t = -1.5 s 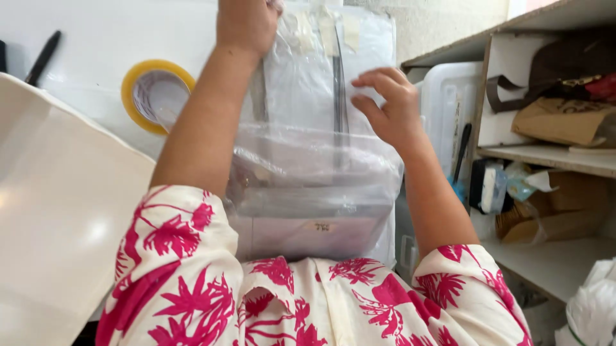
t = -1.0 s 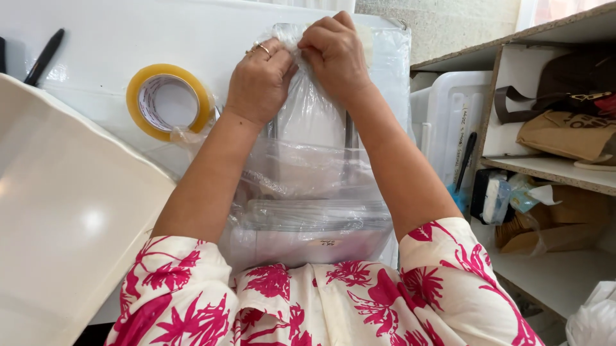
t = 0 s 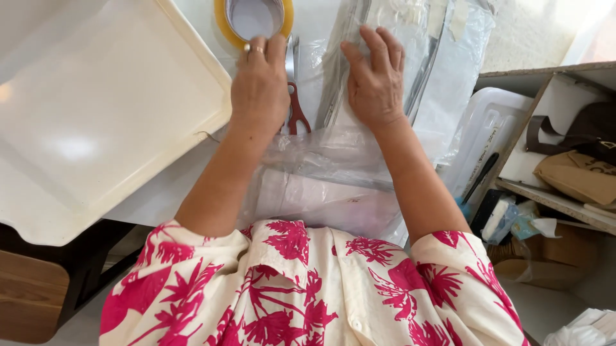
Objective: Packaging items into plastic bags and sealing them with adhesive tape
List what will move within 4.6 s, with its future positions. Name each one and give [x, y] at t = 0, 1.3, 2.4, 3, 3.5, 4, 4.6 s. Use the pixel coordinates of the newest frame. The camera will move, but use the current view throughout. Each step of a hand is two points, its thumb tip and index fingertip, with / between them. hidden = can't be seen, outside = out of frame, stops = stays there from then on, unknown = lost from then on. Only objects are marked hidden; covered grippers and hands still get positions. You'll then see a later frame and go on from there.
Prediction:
roll of yellowish clear tape: [253, 14] [272, 52] [271, 60] [275, 71] [272, 65] [280, 69] [280, 70]
left hand: [272, 74]/[278, 49] [289, 74]/[271, 13] [285, 92]/[278, 29] [277, 48]/[272, 43] [261, 44]/[263, 49] [266, 49]/[266, 54] [268, 46]/[267, 51]
right hand: [361, 58]/[347, 40] [315, 54]/[317, 32] [293, 41]/[292, 48] [278, 35]/[284, 44] [278, 65]/[284, 53] [294, 45]/[298, 51] [295, 51]/[295, 60]

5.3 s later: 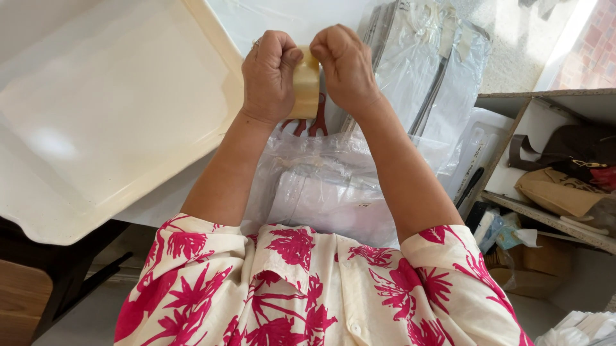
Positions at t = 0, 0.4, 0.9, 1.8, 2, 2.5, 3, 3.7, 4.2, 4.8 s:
roll of yellowish clear tape: [304, 85] [289, 98] [296, 97] [294, 101] [304, 98] [304, 80] [295, 58] [287, 49] [287, 50] [284, 56]
red-handled scissors: [316, 115] [316, 115] [316, 115] [316, 115] [316, 115] [330, 91] [331, 72] [330, 47] [330, 25] [310, 18]
left hand: [292, 47]/[289, 56] [296, 45]/[287, 35] [309, 73]/[294, 25] [299, 77]/[324, 64] [313, 73]/[328, 59] [305, 57]/[310, 28] [294, 48]/[293, 6] [284, 38]/outside [284, 39]/outside [284, 29]/outside
right hand: [318, 42]/[319, 52] [314, 49]/[314, 55] [327, 41]/[325, 49] [330, 37]/[328, 45] [334, 30]/[332, 38] [343, 92]/[336, 94] [328, 92]/[331, 84] [311, 80]/[328, 70] [313, 70]/[325, 47] [332, 53]/[339, 18]

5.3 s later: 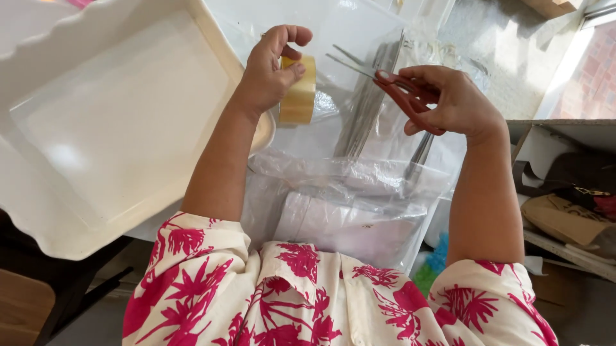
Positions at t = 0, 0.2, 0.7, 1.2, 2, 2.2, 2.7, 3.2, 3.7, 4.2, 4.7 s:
roll of yellowish clear tape: [297, 90] [299, 93] [300, 97] [302, 104] [300, 114] [300, 114] [298, 120] [298, 124] [296, 96] [301, 101] [299, 105]
red-handled scissors: [385, 80] [373, 74] [368, 78] [363, 80] [381, 64] [337, 56] [315, 54] stops
cut strip of clear tape: hidden hidden hidden hidden hidden hidden hidden [335, 48] [489, 62] [441, 95] hidden
left hand: [302, 68]/[308, 42] [302, 68]/[312, 45] [306, 74]/[319, 51] [306, 78]/[322, 53] [312, 80]/[312, 27] [312, 83]/[310, 26] [312, 90]/[322, 41] [312, 97]/[329, 58] [291, 77]/[296, 48] [285, 84]/[299, 57] [286, 88]/[296, 63]
right hand: [408, 119]/[400, 76] [398, 119]/[388, 73] [400, 123]/[384, 72] [398, 118]/[380, 74] [394, 91]/[388, 67] [348, 78]/[347, 69] [330, 49]/[329, 27] [340, 33]/[340, 45] [495, 57]/[479, 74] [446, 93]/[421, 85] [451, 98]/[421, 87]

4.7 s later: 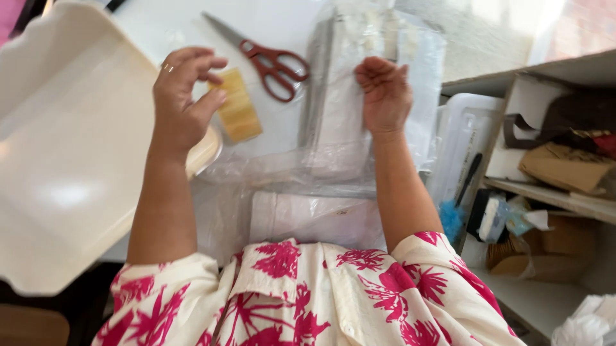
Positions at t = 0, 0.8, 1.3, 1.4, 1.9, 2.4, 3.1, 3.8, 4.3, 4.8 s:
clear plastic bag of grey-white sheets: [343, 98] [343, 98] [341, 98] [341, 102] [344, 114] [352, 106] [353, 108] [355, 99] [353, 102] [350, 102]
cut strip of clear tape: hidden hidden hidden hidden hidden [402, 45] [418, 34] [436, 22] [435, 16] [426, 26]
left hand: [221, 92]/[224, 64] [343, 19]/[325, 36] [343, 20]/[353, 19] [339, 25]/[352, 25] [367, 76]/[351, 47] [354, 54]/[350, 53] [359, 89]/[352, 58] [352, 44]/outside [357, 21]/outside [356, 23]/[358, 18]
right hand: [406, 67]/[375, 61] [407, 66]/[372, 58] [405, 71]/[369, 64] [407, 72]/[369, 63] [409, 64]/[376, 60] [408, 38]/[384, 41] [359, 29]/[361, 35] [440, 18]/[405, 17] [436, 20]/[400, 9] [427, 30]/[394, 17]

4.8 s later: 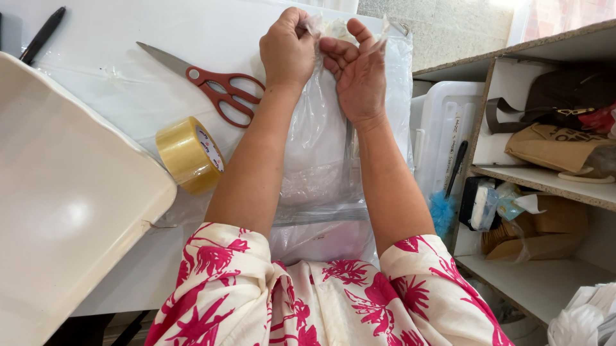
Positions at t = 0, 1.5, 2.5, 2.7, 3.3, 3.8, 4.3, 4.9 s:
clear plastic bag of grey-white sheets: [316, 117] [326, 122] [315, 126] [315, 123] [323, 126] [320, 131] [322, 130] [312, 132]
cut strip of clear tape: [381, 35] [373, 43] [374, 94] [377, 89] hidden hidden hidden hidden
left hand: [309, 35]/[311, 30] [338, 96]/[321, 63] [296, 65]/[302, 38] [292, 59]/[303, 52] [328, 111]/[297, 69] [330, 112]/[299, 75] [329, 119]/[298, 85] [312, 117]/[288, 76]
right hand: [382, 41]/[347, 26] [380, 28]/[311, 39] [385, 75]/[320, 85] [389, 74]/[325, 77] [374, 60]/[335, 56] [293, 67]/[298, 69] [298, 82]/[301, 81] [299, 116]/[296, 79]

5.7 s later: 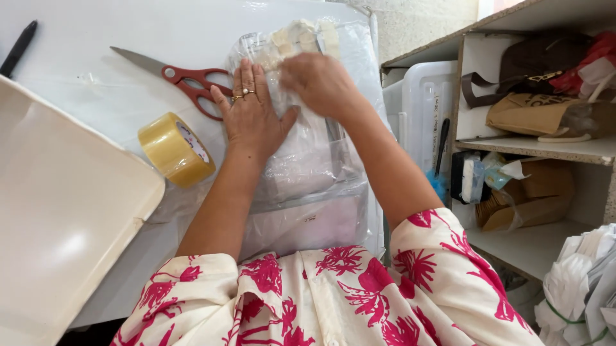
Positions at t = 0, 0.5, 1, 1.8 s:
clear plastic bag of grey-white sheets: [300, 119] [298, 119] [278, 121] [278, 121]
left hand: [301, 104]/[257, 65] [300, 101]/[256, 63] [283, 153]/[263, 117] [231, 226]/[224, 219]
right hand: [283, 77]/[283, 56] [287, 74]/[294, 50] [311, 114]/[314, 80] [366, 194]/[373, 179]

